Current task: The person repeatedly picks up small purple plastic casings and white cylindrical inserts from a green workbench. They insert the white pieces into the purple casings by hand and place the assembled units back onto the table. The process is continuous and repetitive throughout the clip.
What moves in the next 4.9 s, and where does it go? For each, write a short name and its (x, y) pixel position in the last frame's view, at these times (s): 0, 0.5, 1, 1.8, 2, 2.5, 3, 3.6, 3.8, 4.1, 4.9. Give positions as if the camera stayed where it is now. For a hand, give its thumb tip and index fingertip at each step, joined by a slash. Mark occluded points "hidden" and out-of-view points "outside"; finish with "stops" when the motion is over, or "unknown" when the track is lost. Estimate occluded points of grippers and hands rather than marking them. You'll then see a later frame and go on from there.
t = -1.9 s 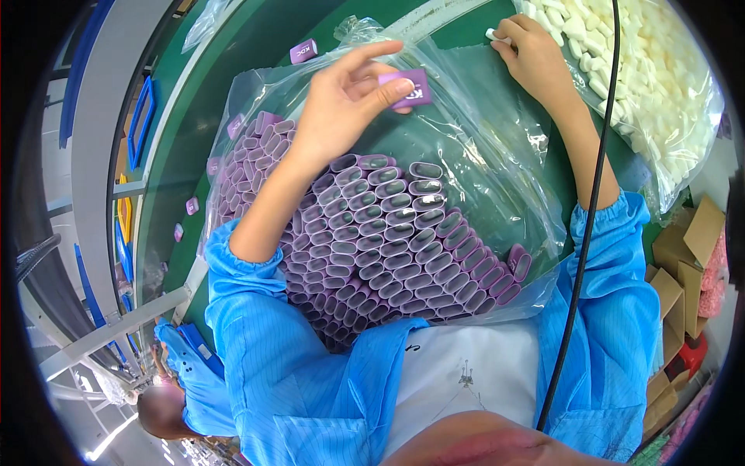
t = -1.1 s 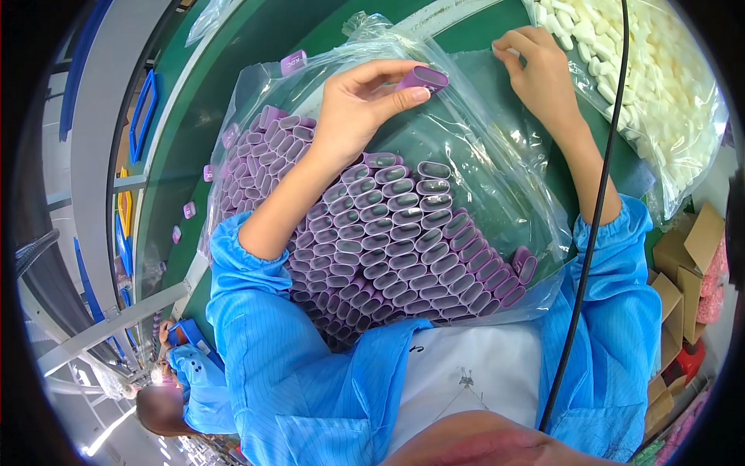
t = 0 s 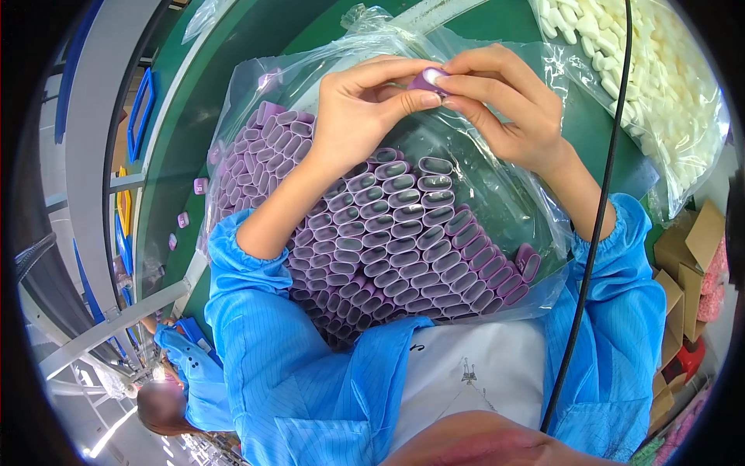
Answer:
purple plastic casing: (426, 82) (425, 81) (326, 32) (307, 48) (307, 48) (307, 48) (307, 48) (307, 48) (307, 48) hidden hidden
purple plastic casing: (435, 165) (435, 165) (435, 165) (463, 139) (455, 146) (412, 46) (422, 74) (433, 77) (438, 78) (437, 80) (408, 42)
white plastic insert: hidden hidden hidden (462, 54) (461, 53) (478, 39) (449, 68) (448, 73) (451, 74) hidden hidden
left hand: (434, 100)/(435, 66) (422, 93)/(428, 62) (316, 18)/(314, 2) (433, 157)/(462, 145) (465, 167)/(462, 125) (415, 68)/(422, 35) (442, 87)/(437, 51) (446, 101)/(438, 61) (452, 101)/(438, 58) (450, 103)/(438, 60) (413, 59)/(402, 25)
right hand: (448, 100)/(443, 79) (450, 99)/(449, 76) (550, 20)/(559, 19) (468, 69)/(479, 55) (468, 70)/(477, 55) (478, 55)/(477, 36) (453, 81)/(455, 71) (459, 83)/(455, 66) (463, 85)/(462, 69) (459, 91)/(455, 76) (528, 47)/(529, 33)

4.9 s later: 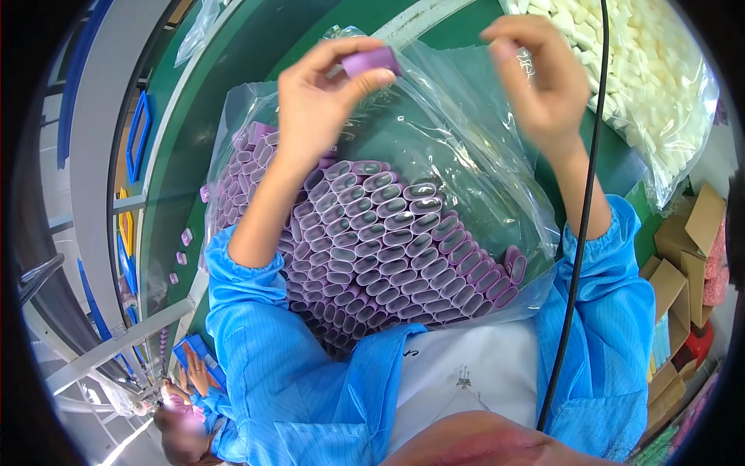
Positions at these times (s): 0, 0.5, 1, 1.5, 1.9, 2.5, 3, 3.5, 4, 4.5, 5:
purple plastic casing: (371, 64) (325, 74) (269, 91) (269, 91) (269, 91) (269, 91) (269, 91) hidden hidden hidden hidden
purple plastic casing: (420, 191) (420, 191) (410, 172) (388, 104) (404, 85) (408, 94) (405, 97) (409, 93) (294, 61) (270, 84) (270, 84)
purple plastic casing: hidden hidden hidden (412, 177) (412, 177) (412, 177) (412, 177) (412, 177) (412, 177) (424, 118) (408, 83)
white plastic insert: hidden hidden hidden hidden hidden hidden hidden hidden hidden (482, 9) (432, 71)
left hand: (385, 76)/(372, 45) (311, 38)/(291, 32) (413, 178)/(417, 154) (380, 101)/(382, 67) (399, 91)/(402, 68) (403, 108)/(405, 77) (401, 104)/(400, 72) (390, 98)/(389, 69) (287, 48)/(281, 31) (417, 130)/(420, 102) (407, 98)/(398, 72)
right hand: (494, 51)/(492, 37) (527, 27)/(532, 23) (527, 29)/(531, 29) (523, 18)/(529, 14) (430, 77)/(426, 64) (433, 89)/(429, 82) (443, 95)/(435, 84) (441, 95)/(440, 78) (515, 17)/(519, 17) (494, 29)/(496, 16) (438, 78)/(433, 66)

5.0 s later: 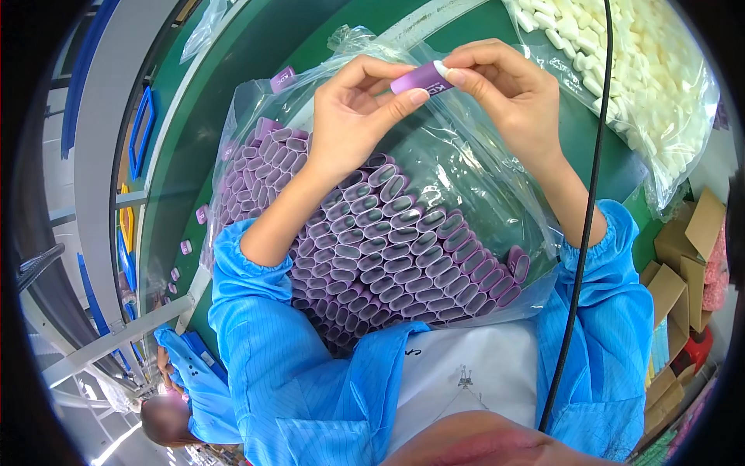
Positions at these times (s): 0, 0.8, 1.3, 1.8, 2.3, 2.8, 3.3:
purple plastic casing: (420, 82) (418, 86) (424, 87) (405, 79) (297, 83) stops
white plastic insert: (443, 71) (443, 81) (436, 78) (411, 81) hidden hidden hidden
purple plastic casing: (375, 164) (375, 164) (375, 164) (375, 164) (375, 164) (385, 145) (392, 107)
left hand: (417, 97)/(410, 72) (413, 99)/(403, 75) (415, 101)/(405, 77) (388, 87)/(388, 57) (322, 48)/(317, 35) (382, 147)/(382, 128) (399, 119)/(398, 95)
right hand: (448, 78)/(444, 67) (451, 104)/(453, 91) (441, 105)/(441, 83) (494, 51)/(496, 33) (522, 19)/(526, 17) (524, 30)/(525, 27) (513, 22)/(513, 13)

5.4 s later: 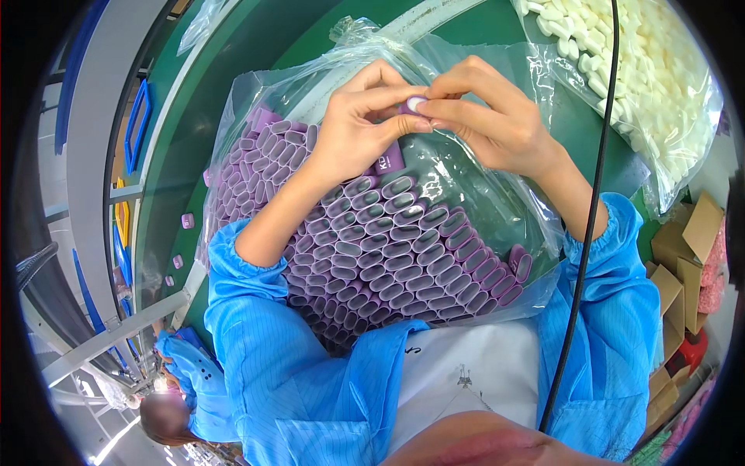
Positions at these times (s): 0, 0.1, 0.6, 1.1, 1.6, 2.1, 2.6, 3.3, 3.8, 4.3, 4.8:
purple plastic casing: (413, 108) (417, 103) (300, 48) (276, 75) (276, 75) (276, 75) (276, 75) (276, 75) hidden hidden hidden
purple plastic casing: (389, 158) (389, 158) (389, 158) (388, 156) (394, 84) (405, 81) (400, 85) (409, 89) (306, 55) (289, 70) (289, 70)
white plastic insert: hidden hidden hidden hidden (479, 21) (424, 75) (421, 78) (423, 75) hidden hidden hidden
purple plastic casing: hidden hidden hidden hidden (356, 140) (356, 140) (356, 140) (356, 140) (356, 140) (371, 129) (403, 104)
left hand: (427, 123)/(432, 91) (424, 121)/(428, 87) (300, 37)/(295, 30) (392, 153)/(361, 130) (394, 82)/(384, 59) (415, 99)/(401, 68) (408, 95)/(398, 71) (413, 96)/(401, 68) (306, 35)/(294, 30) (376, 142)/(370, 115) (424, 118)/(415, 92)
right hand: (435, 124)/(429, 104) (436, 122)/(432, 100) (544, 21)/(551, 24) (539, 30)/(542, 26) (486, 38)/(483, 25) (434, 84)/(429, 71) (440, 94)/(437, 84) (429, 101)/(430, 81) (560, 38)/(569, 43) (547, 43)/(547, 38) (433, 108)/(428, 101)

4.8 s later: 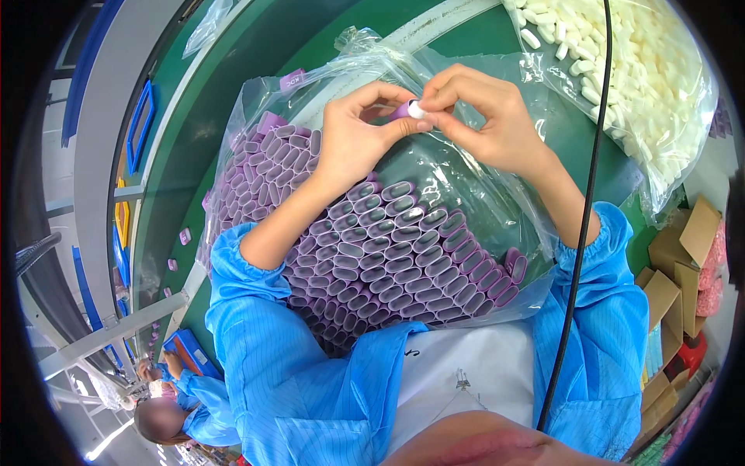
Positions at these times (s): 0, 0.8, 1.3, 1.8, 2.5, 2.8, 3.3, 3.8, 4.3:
purple plastic casing: (404, 112) (410, 95) (409, 98) (404, 94) (305, 41) (304, 71) stops
white plastic insert: (417, 110) (435, 78) (431, 90) (421, 82) hidden hidden hidden hidden hidden
purple plastic casing: (397, 190) (397, 190) (397, 190) (397, 190) (397, 190) (397, 190) (407, 162) (417, 95) (416, 95)
white plastic insert: hidden hidden hidden hidden hidden hidden (550, 39) (434, 81) (431, 86)
left hand: (423, 126)/(415, 101) (414, 106)/(404, 79) (416, 111)/(406, 86) (406, 100)/(401, 82) (313, 40)/(305, 31) (334, 55)/(322, 33) (400, 161)/(405, 141) (405, 105)/(410, 79) (405, 105)/(411, 77)
right hand: (432, 116)/(428, 109) (446, 93)/(445, 80) (440, 104)/(438, 94) (441, 106)/(434, 93) (540, 29)/(544, 22) (528, 43)/(534, 37) (530, 44)/(537, 36) (447, 87)/(439, 77) (445, 100)/(439, 85)

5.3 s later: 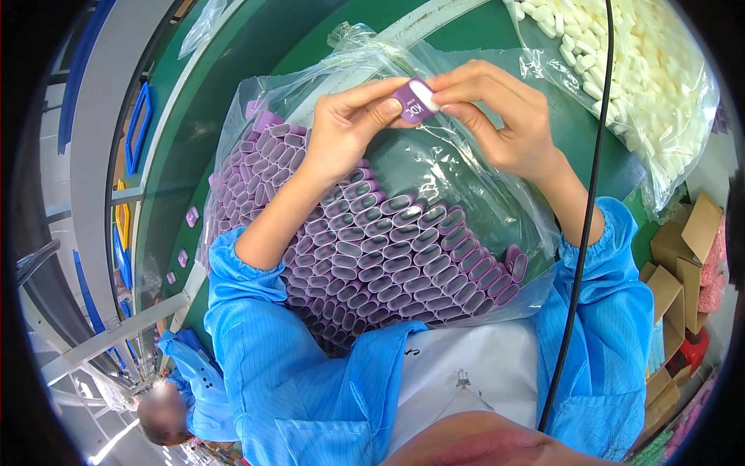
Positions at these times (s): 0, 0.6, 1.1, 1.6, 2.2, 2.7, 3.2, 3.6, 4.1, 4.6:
purple plastic casing: (413, 101) (415, 95) (292, 58) (294, 78) (294, 78) (294, 78) (294, 78) (294, 78) hidden hidden
white plastic insert: (424, 96) (419, 78) hidden hidden hidden hidden hidden hidden hidden hidden
purple plastic casing: hidden hidden (444, 211) (444, 206) (400, 63) (408, 91) (416, 94) (417, 96) (416, 95) (310, 43)
white plastic insert: hidden hidden hidden hidden (414, 73) (423, 86) (429, 89) (427, 88) (424, 87) hidden
left hand: (398, 102)/(409, 79) (391, 95)/(402, 74) (292, 41)/(288, 24) (444, 214)/(447, 195) (401, 77)/(416, 64) (422, 106)/(418, 78) (419, 109)/(422, 83) (422, 112)/(425, 83) (420, 105)/(424, 79) (314, 38)/(307, 21)
right hand: (441, 108)/(442, 98) (443, 97)/(443, 71) outside/(519, 4) (511, 12)/(516, 11) (420, 85)/(418, 66) (436, 91)/(430, 81) (449, 99)/(444, 86) (441, 113)/(431, 93) (447, 102)/(451, 84) (527, 23)/(527, 21)

